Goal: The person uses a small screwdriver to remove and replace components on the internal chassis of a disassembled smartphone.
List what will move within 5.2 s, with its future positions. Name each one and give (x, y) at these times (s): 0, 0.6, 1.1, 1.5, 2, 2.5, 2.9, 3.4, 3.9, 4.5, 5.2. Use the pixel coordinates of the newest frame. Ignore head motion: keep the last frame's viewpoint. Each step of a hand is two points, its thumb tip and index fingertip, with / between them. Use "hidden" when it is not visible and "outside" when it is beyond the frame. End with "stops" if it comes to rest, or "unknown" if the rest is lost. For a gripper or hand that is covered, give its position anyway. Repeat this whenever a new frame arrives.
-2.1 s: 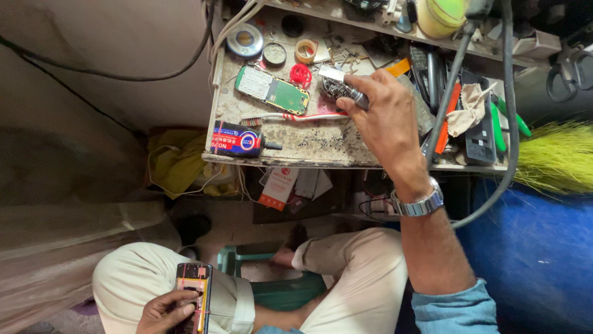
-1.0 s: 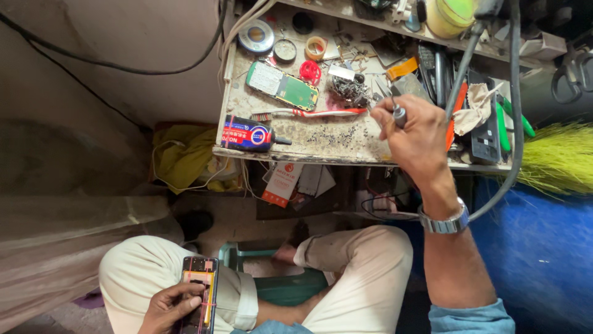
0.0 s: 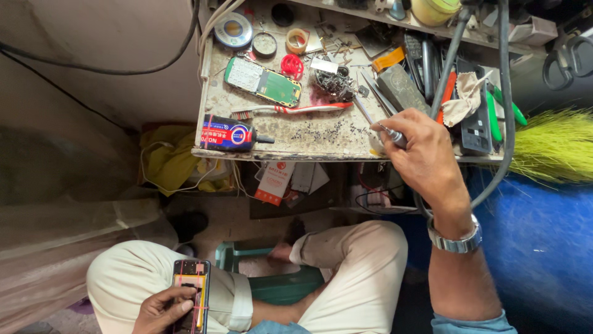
disassembled smartphone with pink rubber bands: (190, 299) (190, 299) (191, 299) (190, 299) (191, 300) (207, 297) (259, 302) (260, 302) (255, 294) stops
small grey screwdriver: (395, 136) (388, 135) (386, 135) (391, 135) (381, 135) (387, 179) (285, 296) (292, 307) (294, 297) (285, 298) (290, 295)
left hand: (188, 303)/(193, 291) (188, 304)/(193, 291) (188, 303)/(193, 290) (187, 305)/(193, 292) (187, 305)/(192, 293) (208, 291)/(213, 280) (260, 288)/(270, 289) (264, 294)/(269, 295) (250, 282)/(261, 281) (252, 285)/(259, 280) (252, 287)/(260, 279)
right hand: (382, 134)/(375, 123) (369, 134)/(375, 123) (372, 132)/(378, 128) (372, 139)/(375, 131) (367, 135)/(374, 128) (359, 176)/(365, 178) (268, 295)/(270, 283) (275, 304)/(270, 291) (284, 306)/(288, 285) (279, 307)/(278, 289) (281, 300)/(283, 283)

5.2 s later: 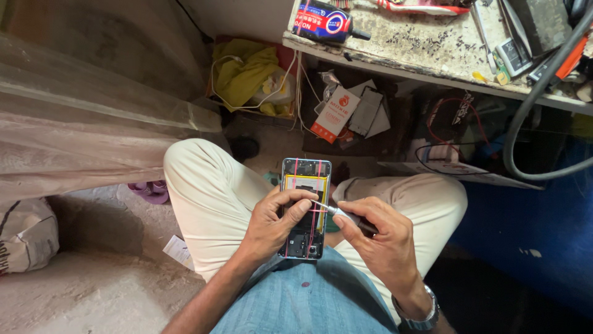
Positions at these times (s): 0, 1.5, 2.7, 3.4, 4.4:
disassembled smartphone with pink rubber bands: (304, 209) (305, 217) (307, 221) (302, 212) (300, 208)
small grey screwdriver: (347, 217) (344, 210) (344, 216) (341, 218) (340, 196)
right hand: (336, 220)/(341, 204) (336, 226)/(338, 195) (335, 225)/(342, 207) (332, 226)/(336, 208) (332, 199)/(336, 181)

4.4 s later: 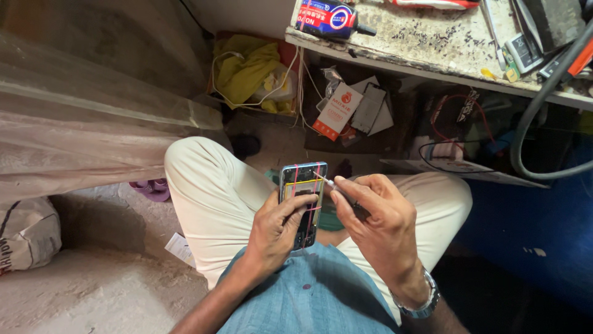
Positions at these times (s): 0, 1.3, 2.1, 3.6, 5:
disassembled smartphone with pink rubber bands: (301, 205) (293, 184) (289, 188) (286, 200) (312, 191)
small grey screwdriver: (341, 193) (336, 189) (335, 193) (460, 104) (351, 196)
left hand: (304, 209)/(314, 196) (285, 213)/(307, 189) (279, 215)/(302, 193) (291, 197)/(296, 186) (313, 185)/(321, 183)
right hand: (333, 195)/(337, 177) (326, 199)/(335, 175) (327, 197)/(334, 177) (471, 105)/(463, 106) (344, 204)/(345, 185)

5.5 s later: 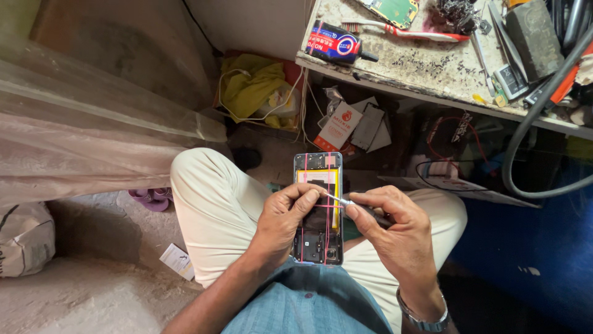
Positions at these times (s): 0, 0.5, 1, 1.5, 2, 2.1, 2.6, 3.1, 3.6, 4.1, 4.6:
disassembled smartphone with pink rubber bands: (318, 209) (308, 207) (311, 225) (288, 223) (270, 222) (270, 223) (269, 224) (269, 225) (296, 206) (319, 195) (286, 221)
small grey screwdriver: (358, 208) (354, 203) (342, 223) (472, 112) (472, 76) (476, 71) (498, 74) (498, 85) (514, 87) (498, 80) (494, 68)
left hand: (315, 194)/(325, 196) (311, 201)/(317, 200) (315, 213)/(321, 216) (293, 216)/(298, 211) (273, 216)/(279, 208) (273, 216)/(278, 208) (272, 217)/(278, 210) (273, 218)/(277, 210) (301, 198)/(305, 190) (324, 185)/(330, 179) (293, 208)/(299, 206)
right hand: (350, 211)/(351, 197) (361, 201)/(350, 184) (337, 229)/(328, 207) (455, 101)/(469, 110) (469, 83)/(468, 64) (471, 81)/(472, 57) (480, 77)/(494, 63) (477, 95)/(499, 69) (490, 94)/(516, 66) (477, 80)/(493, 53) (477, 62)/(482, 36)

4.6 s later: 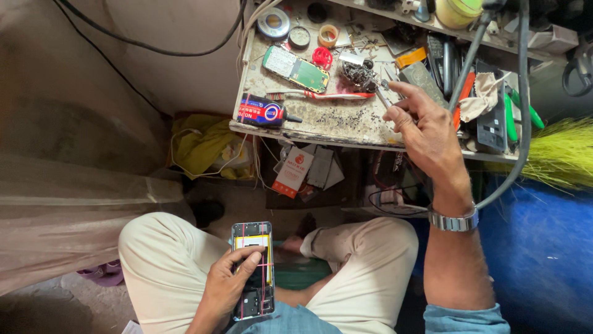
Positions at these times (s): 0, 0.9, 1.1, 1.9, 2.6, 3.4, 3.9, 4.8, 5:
disassembled smartphone with pink rubber bands: (253, 270) (252, 270) (251, 272) (285, 259) (278, 260) (276, 255) (276, 256) (277, 271) (277, 269)
small grey screwdriver: (405, 111) (405, 109) (412, 110) (368, 188) (328, 260) (308, 265) (308, 264) (302, 269) (302, 262)
left hand: (258, 256)/(265, 252) (258, 258)/(264, 253) (257, 259)/(263, 254) (287, 251)/(295, 250) (273, 245)/(282, 248) (271, 246)/(281, 246) (272, 246)/(281, 247) (277, 263)/(286, 262) (277, 259)/(286, 259)
right hand: (390, 108)/(391, 86) (384, 105)/(383, 99) (389, 107)/(391, 104) (294, 255)/(289, 242) (321, 275)/(317, 238) (291, 270)/(299, 255) (289, 267)/(299, 253) (298, 277)/(287, 259) (291, 268)/(291, 250)

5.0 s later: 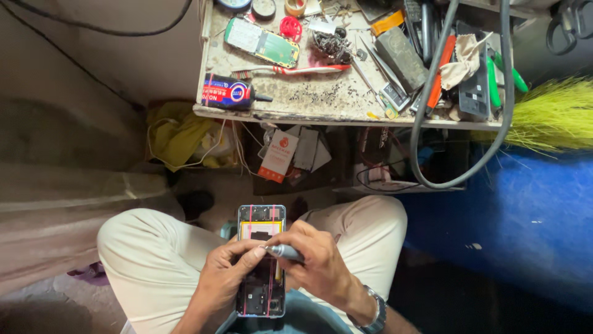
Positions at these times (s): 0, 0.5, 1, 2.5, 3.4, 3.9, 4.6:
disassembled smartphone with pink rubber bands: (261, 261) (227, 267) (223, 268) (271, 252) (265, 244) (260, 243) (256, 243)
small grey screwdriver: (284, 251) (369, 103) (382, 96) (295, 249) (300, 236) (297, 246) (297, 244)
left hand: (261, 252)/(271, 251) (226, 264)/(233, 254) (223, 264)/(229, 252) (272, 242)/(282, 244) (261, 234)/(272, 236) (258, 235)/(268, 236) (260, 243)/(267, 235)
right hand: (274, 259)/(272, 241) (355, 104)/(363, 99) (371, 100)/(380, 99) (291, 257)/(284, 239) (296, 243)/(297, 226) (292, 252)/(294, 232) (292, 248)/(295, 229)

